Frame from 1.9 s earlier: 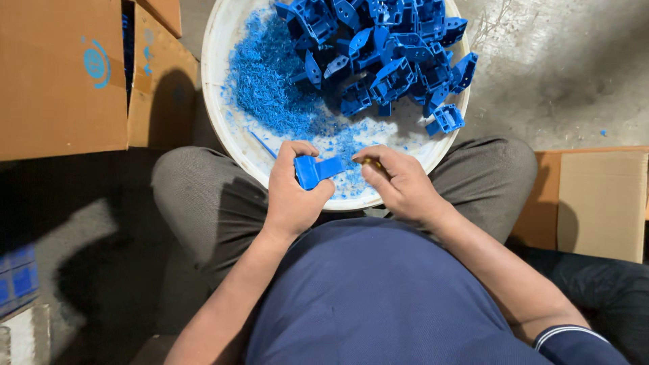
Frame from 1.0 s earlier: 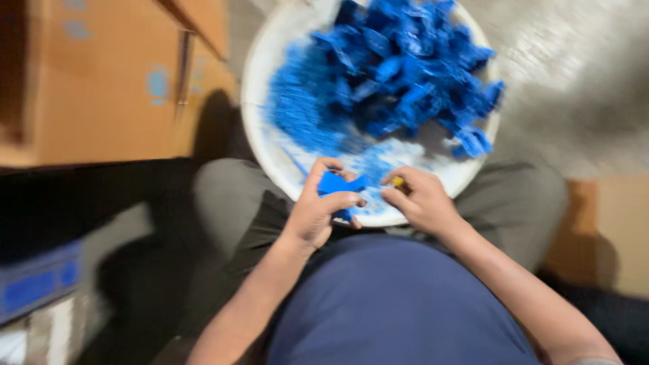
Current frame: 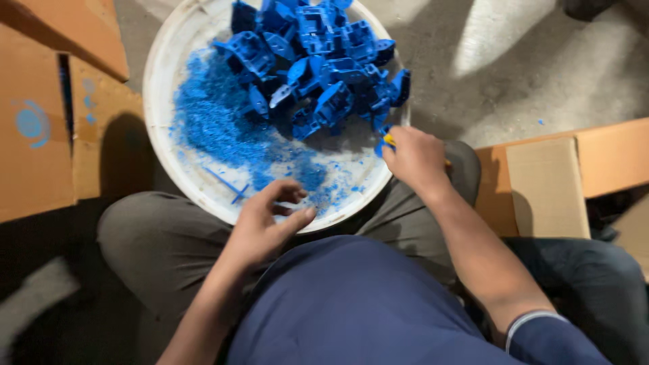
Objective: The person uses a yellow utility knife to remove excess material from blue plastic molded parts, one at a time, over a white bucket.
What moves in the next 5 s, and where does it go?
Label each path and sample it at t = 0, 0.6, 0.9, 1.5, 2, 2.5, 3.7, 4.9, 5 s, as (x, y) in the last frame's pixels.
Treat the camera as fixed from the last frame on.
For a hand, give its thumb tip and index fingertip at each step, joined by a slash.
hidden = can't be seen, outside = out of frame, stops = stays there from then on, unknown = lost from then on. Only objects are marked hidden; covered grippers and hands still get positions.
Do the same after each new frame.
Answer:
yellow utility knife: (393, 141) (341, 175) (326, 181) (312, 191) (313, 196) (312, 198) stops
blue plastic molded part: (384, 145) (294, 201) (280, 206) (280, 214) (281, 217) (281, 218) (288, 215) stops
left hand: (310, 213)/(303, 190) (298, 185)/(304, 167) (287, 179)/(296, 173) (296, 177)/(297, 175) stops
right hand: (379, 150)/(389, 141) (338, 188)/(324, 170) (323, 188)/(313, 179) (296, 232)/(313, 193) (294, 232)/(313, 197) (293, 231)/(312, 198) (292, 233)/(314, 204) (293, 229)/(319, 204) (294, 228)/(319, 204)

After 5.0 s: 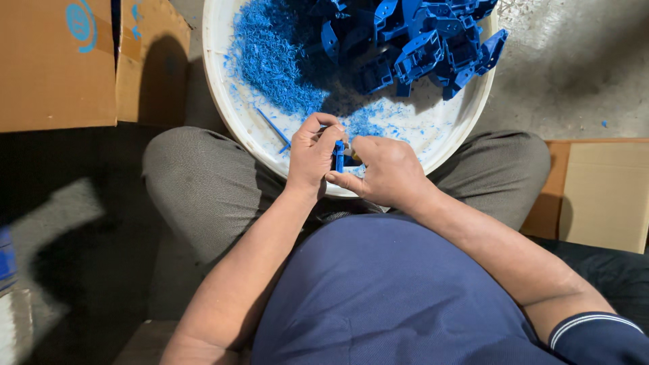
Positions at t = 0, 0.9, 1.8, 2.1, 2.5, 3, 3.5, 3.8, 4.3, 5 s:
yellow utility knife: (356, 155) (358, 165) (370, 141) (367, 140) (364, 144) (364, 148) (366, 158) (362, 151) (362, 152) (360, 156)
blue plastic molded part: (340, 156) (337, 155) (337, 152) (338, 152) (339, 153) (341, 152) (346, 151) (329, 140) (337, 135) (338, 143)
left hand: (340, 129)/(339, 128) (336, 128)/(334, 128) (320, 119)/(331, 133) (326, 122)/(329, 138) (328, 121)/(332, 139) (330, 120)/(334, 142) (337, 126)/(335, 141) (320, 121)/(327, 129) (333, 145)/(331, 141) (334, 131)/(331, 135)
right hand: (330, 179)/(359, 160) (329, 178)/(362, 169) (344, 156)/(360, 141) (336, 175)/(361, 143) (335, 178)/(362, 148) (334, 177)/(362, 153) (343, 163)/(368, 167) (339, 163)/(364, 162) (336, 161)/(367, 160) (344, 161)/(361, 164)

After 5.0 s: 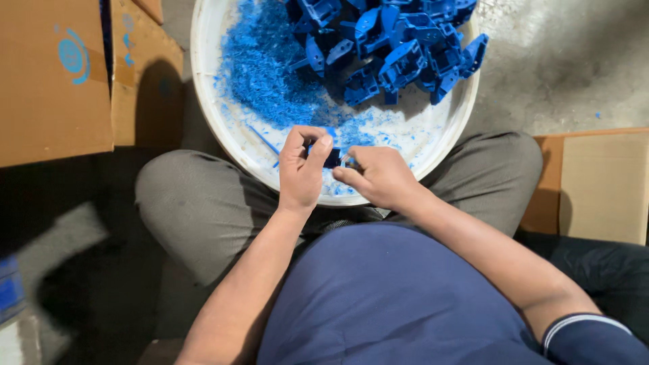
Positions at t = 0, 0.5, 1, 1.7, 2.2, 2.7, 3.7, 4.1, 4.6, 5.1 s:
yellow utility knife: (353, 162) (358, 170) (359, 171) (359, 172) (345, 150) (357, 152) (351, 158) (350, 161) (348, 167) (352, 161)
left hand: (325, 139)/(323, 143) (316, 127)/(313, 147) (321, 128)/(315, 148) (325, 130)/(317, 150) (326, 129)/(318, 148) (324, 127)/(322, 144) (332, 129)/(328, 146) (329, 129)/(327, 147) (324, 125)/(320, 147) (328, 128)/(324, 143)
right hand: (337, 168)/(354, 169) (340, 170)/(337, 163) (339, 170)/(339, 164) (338, 173)/(340, 166) (347, 154)/(342, 153) (338, 172)/(347, 145) (329, 194)/(352, 158) (329, 191)/(356, 164) (327, 188)/(352, 171) (328, 191)/(353, 164)

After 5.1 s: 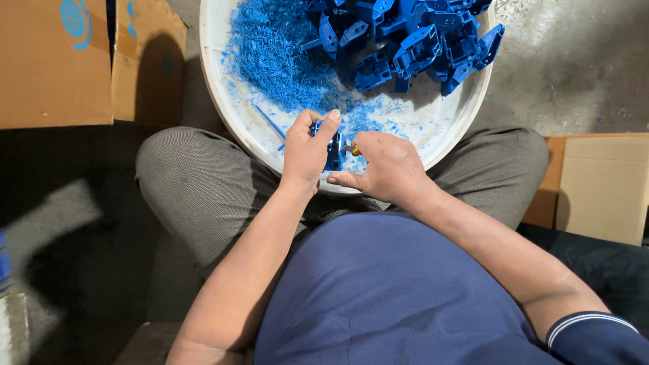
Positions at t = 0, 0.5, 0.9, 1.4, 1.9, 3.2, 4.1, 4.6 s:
yellow utility knife: (357, 150) (355, 157) (356, 156) (355, 159) (358, 144) (356, 163) (354, 153) (367, 127)
blue plastic molded part: (333, 148) (332, 147) (332, 149) (332, 142) (333, 141) (331, 138) (330, 129) (334, 147)
left hand: (335, 115)/(329, 131) (335, 114)/(328, 132) (334, 114)/(327, 133) (328, 111)/(326, 126) (329, 109)/(326, 122) (330, 112)/(323, 119) (324, 114)/(318, 117) (331, 115)/(331, 126)
right hand: (332, 179)/(357, 154) (330, 178)/(356, 160) (331, 177)/(357, 158) (332, 172)/(361, 163) (333, 164)/(356, 147) (332, 169)/(361, 169) (333, 156)/(355, 163) (355, 125)/(364, 126)

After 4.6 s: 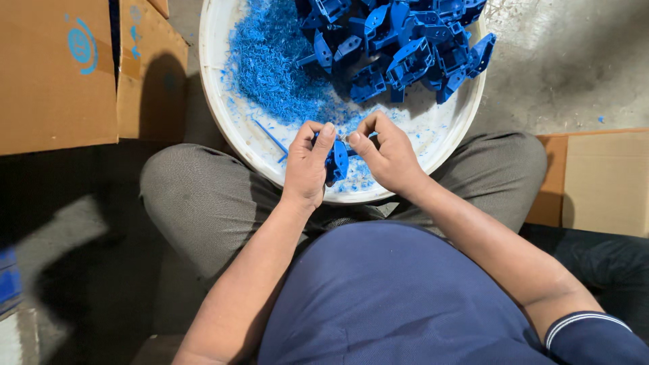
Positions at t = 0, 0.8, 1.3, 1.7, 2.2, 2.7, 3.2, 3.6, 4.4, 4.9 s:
yellow utility knife: (365, 139) (376, 154) (370, 164) (366, 166) (369, 166) (368, 177) (363, 155) (359, 166) (367, 154) (361, 152)
blue plastic molded part: (334, 159) (333, 157) (334, 159) (331, 159) (328, 151) (327, 148) (336, 151) (337, 157) (336, 153) (336, 161)
left hand: (330, 128)/(329, 139) (330, 128)/(329, 137) (337, 130)/(333, 137) (334, 131)/(329, 138) (319, 123)/(317, 132) (316, 120)/(317, 131) (322, 123)/(325, 134) (324, 124)/(327, 140) (330, 130)/(319, 135) (334, 135)/(333, 138)
right hand: (353, 137)/(363, 137) (360, 161)/(367, 155) (352, 162)/(362, 158) (350, 166)/(357, 167) (348, 178)/(349, 153) (346, 184)/(344, 161) (341, 180)/(358, 154) (338, 183)/(363, 169) (350, 161)/(355, 162) (341, 180)/(353, 155)

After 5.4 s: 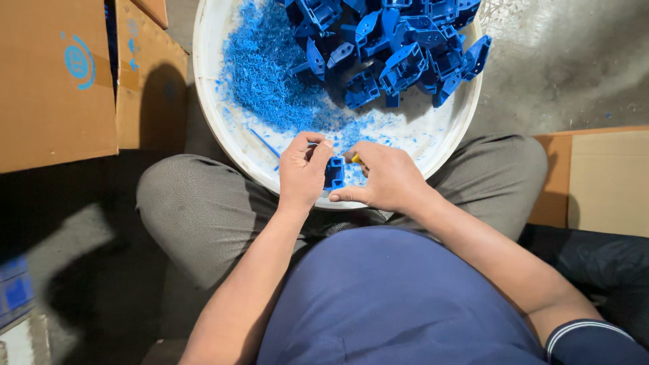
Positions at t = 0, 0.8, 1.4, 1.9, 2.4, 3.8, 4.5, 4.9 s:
yellow utility knife: (357, 158) (355, 172) (357, 172) (362, 157) (361, 158) (360, 169) stops
left hand: (328, 143)/(328, 143) (329, 143)/(325, 148) (322, 137)/(322, 138) (320, 141)/(328, 151) (323, 141)/(330, 150) (315, 136)/(320, 159) (326, 139)/(328, 155) (327, 140)/(327, 157)
right hand: (334, 200)/(350, 161) (332, 199)/(359, 177) (339, 182)/(356, 176) (338, 181)/(355, 159) (336, 182)/(357, 161) (339, 184)/(359, 176) (338, 182)/(364, 164) (338, 183)/(360, 168)

